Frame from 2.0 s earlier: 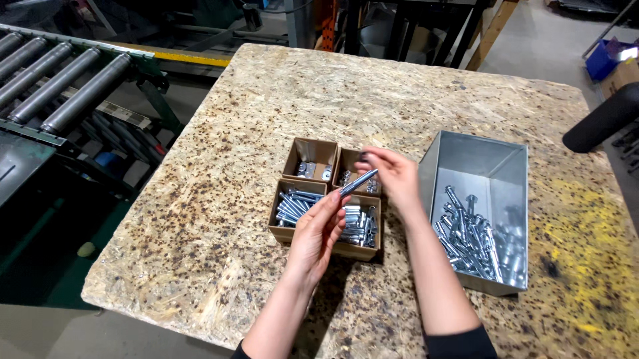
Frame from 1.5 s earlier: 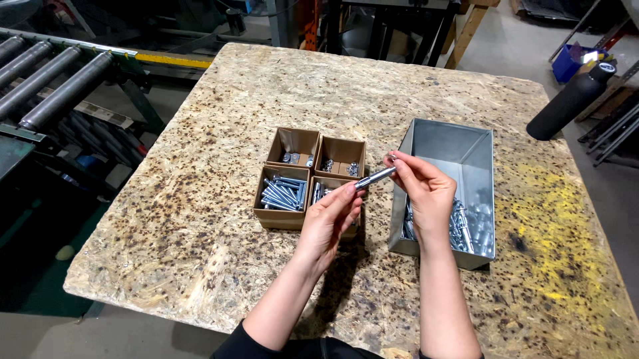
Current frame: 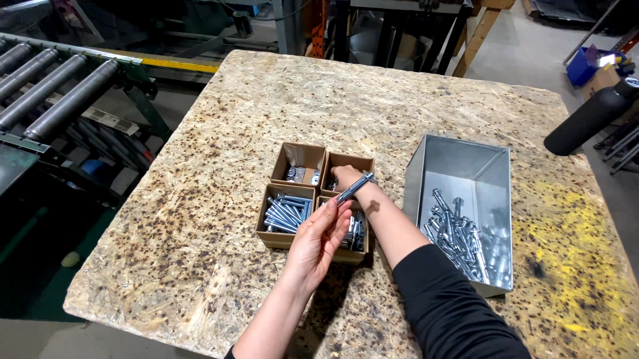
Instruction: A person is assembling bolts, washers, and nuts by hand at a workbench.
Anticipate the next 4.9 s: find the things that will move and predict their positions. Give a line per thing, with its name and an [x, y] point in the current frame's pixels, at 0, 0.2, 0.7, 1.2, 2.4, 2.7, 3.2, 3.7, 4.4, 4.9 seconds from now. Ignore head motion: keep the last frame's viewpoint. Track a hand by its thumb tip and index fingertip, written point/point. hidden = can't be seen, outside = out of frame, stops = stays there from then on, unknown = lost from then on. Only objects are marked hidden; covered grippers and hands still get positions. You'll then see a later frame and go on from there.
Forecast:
steel bolt with sleeve: [354, 187] [350, 185] [353, 189] [353, 190] [381, 210] [382, 213] [386, 220] [386, 219] [389, 219] [394, 217]
flat steel washer: [369, 177] [364, 175] [367, 178] [368, 180] [401, 204] hidden hidden hidden hidden hidden
small hex nut: hidden hidden hidden hidden [423, 209] [408, 211] [410, 218] [411, 217] [411, 215] [418, 214]
left hand: [333, 203]/[343, 197] [330, 200]/[339, 197] [331, 202]/[341, 197] [332, 203]/[341, 198] [356, 220]/[362, 213] [358, 224]/[365, 216] [362, 227]/[368, 219] [363, 226]/[369, 218] [367, 225]/[370, 217] [368, 224]/[372, 215]
right hand: [332, 192]/[330, 180] [336, 185]/[334, 181] [338, 195]/[335, 196] [339, 192]/[336, 193] [427, 211]/[424, 198] [412, 219]/[407, 208] [412, 220]/[407, 208] [412, 221]/[409, 208] [412, 197]/[422, 231] [420, 208]/[413, 220]

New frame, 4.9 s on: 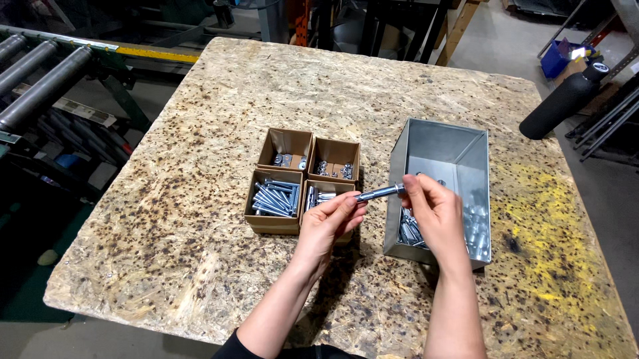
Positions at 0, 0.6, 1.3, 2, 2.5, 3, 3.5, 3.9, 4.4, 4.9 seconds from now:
steel bolt with sleeve: [379, 192] [373, 190] [377, 198] [378, 202] [389, 195] [472, 200] [447, 214] hidden hidden hidden
small hex nut: [402, 187] [395, 185] [399, 195] [404, 200] [408, 188] [472, 195] hidden hidden hidden hidden
left hand: [355, 199]/[359, 192] [350, 197]/[353, 190] [354, 201]/[358, 195] [363, 210]/[364, 196] [365, 206]/[367, 195] [330, 195]/[329, 181] [325, 191]/[321, 188] [308, 195]/[306, 188] [279, 205]/[276, 194] [272, 199]/[266, 189]
right hand: [404, 182]/[398, 194] [408, 188]/[402, 179] [400, 189]/[400, 210] [401, 183]/[408, 224] [393, 195]/[393, 182] [465, 201]/[475, 199] [444, 219]/[449, 219] [440, 218]/[453, 210] [416, 183]/[413, 174] [404, 185]/[401, 180]

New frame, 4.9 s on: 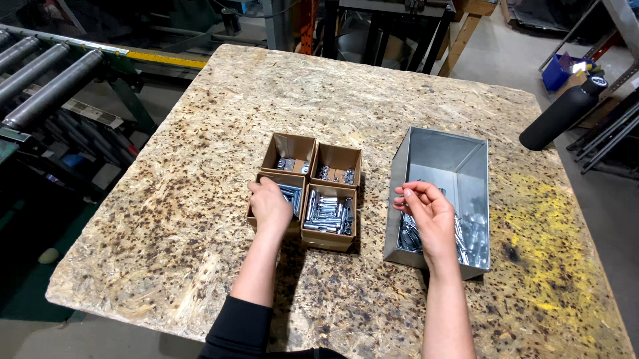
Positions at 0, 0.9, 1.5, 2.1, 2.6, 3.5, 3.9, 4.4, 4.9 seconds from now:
long threaded steel bolt: hidden hidden [278, 180] [364, 203] [346, 181] [343, 180] [346, 180] [364, 187] [362, 191]
steel anchor sleeve: hidden hidden hidden hidden hidden hidden hidden [408, 168] [379, 179]
left hand: [277, 201]/[271, 191] [271, 189]/[264, 188] [286, 179]/[281, 190] [357, 214]/[358, 205] [333, 197]/[335, 188] [330, 195]/[333, 184] [332, 196]/[334, 186] [343, 203]/[345, 195] [349, 204]/[350, 194]
right hand: [407, 190]/[404, 185] [403, 194]/[401, 187] [399, 197]/[398, 188] [382, 194]/[382, 181] [345, 207]/[344, 199] [326, 210]/[325, 208] [353, 204]/[339, 200] [408, 170]/[415, 160] [384, 177]/[391, 167]

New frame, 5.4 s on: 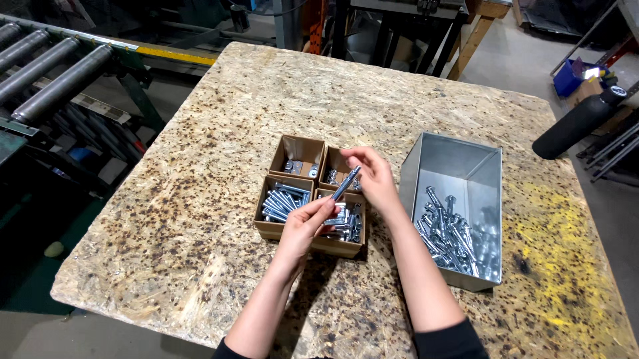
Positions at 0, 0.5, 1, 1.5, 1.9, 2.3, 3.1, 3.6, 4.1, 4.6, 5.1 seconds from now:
long threaded steel bolt: [341, 188] [316, 183] [306, 177] [308, 178] [310, 178] [323, 181] [359, 202] [365, 202] [357, 197] [352, 194] [349, 194]
steel anchor sleeve: [346, 182] [320, 177] [309, 172] [311, 172] [313, 173] [326, 176] [364, 199] [369, 198] [360, 195] [355, 191] [352, 190]
flat steel washer: hidden hidden hidden hidden hidden [303, 148] [375, 184] [387, 185] [372, 183] [366, 180] [362, 182]
left hand: [335, 203]/[337, 195] [307, 195]/[310, 191] [297, 194]/[304, 190] [299, 194]/[306, 190] [301, 194]/[308, 189] [313, 193]/[318, 189] [349, 213]/[352, 206] [352, 214]/[355, 206] [345, 210]/[352, 204] [340, 208]/[351, 203] [336, 206]/[346, 200]
right hand: [354, 155]/[347, 150] [294, 175]/[296, 165] [295, 172]/[287, 163] [285, 176]/[286, 170] [291, 172]/[287, 170] [303, 153]/[301, 149] [376, 184]/[376, 170] [388, 186]/[389, 175] [390, 182]/[386, 166] [335, 171]/[334, 167] [344, 180]/[336, 185]

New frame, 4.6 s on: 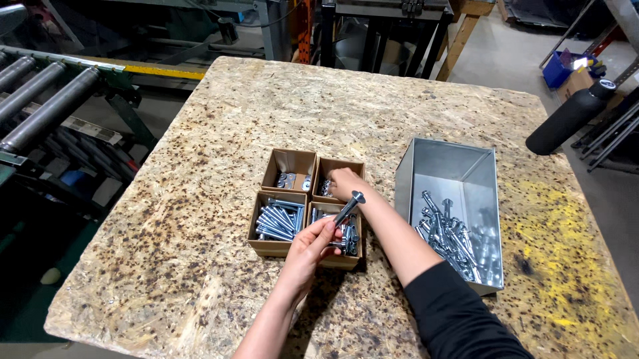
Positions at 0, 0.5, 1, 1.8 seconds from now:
long threaded steel bolt: [345, 211] [342, 211] [343, 211] [368, 228]
steel anchor sleeve: [348, 207] [345, 207] [346, 209] [371, 226]
flat steel washer: [358, 196] [355, 197] [359, 199] [386, 219]
small hex nut: hidden hidden [349, 177] [394, 221]
left hand: [334, 227]/[345, 220] [329, 225]/[340, 217] [330, 226]/[338, 217] [350, 237]/[358, 228]
right hand: [329, 185]/[327, 180] [339, 192]/[330, 198] [344, 187]/[342, 173] [396, 225]/[388, 213]

